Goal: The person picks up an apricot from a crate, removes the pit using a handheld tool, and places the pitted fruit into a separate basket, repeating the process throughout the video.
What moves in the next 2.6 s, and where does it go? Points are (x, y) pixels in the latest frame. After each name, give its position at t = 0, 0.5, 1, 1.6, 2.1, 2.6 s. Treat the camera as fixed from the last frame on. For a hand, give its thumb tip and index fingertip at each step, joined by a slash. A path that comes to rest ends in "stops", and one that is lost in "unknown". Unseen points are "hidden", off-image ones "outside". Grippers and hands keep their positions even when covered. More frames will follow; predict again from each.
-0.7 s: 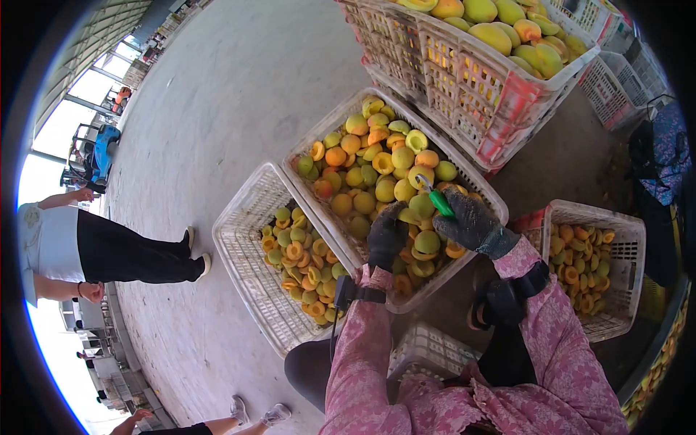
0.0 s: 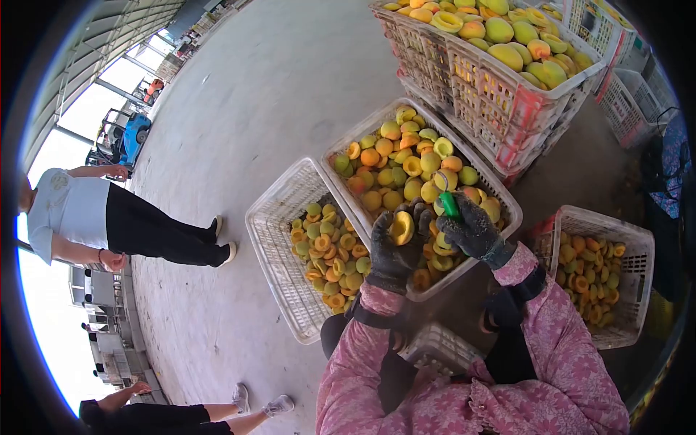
green-handled pitting tool: (448, 202) (477, 224) (454, 238) (431, 255) (435, 271) (470, 222)
yellow-orange apricot half: (401, 227) (400, 219) (402, 235) (411, 239) (416, 243) hidden
left hand: (388, 211)/(407, 202) (380, 211)/(401, 194) (389, 213)/(413, 206) (404, 217)/(419, 215) (419, 229)/(423, 223) (353, 224)/(346, 218)
right hand: (442, 225)/(444, 203) (480, 237)/(477, 225) (453, 249)/(444, 245) (435, 272)/(431, 251) (438, 282)/(432, 263) (467, 243)/(464, 230)

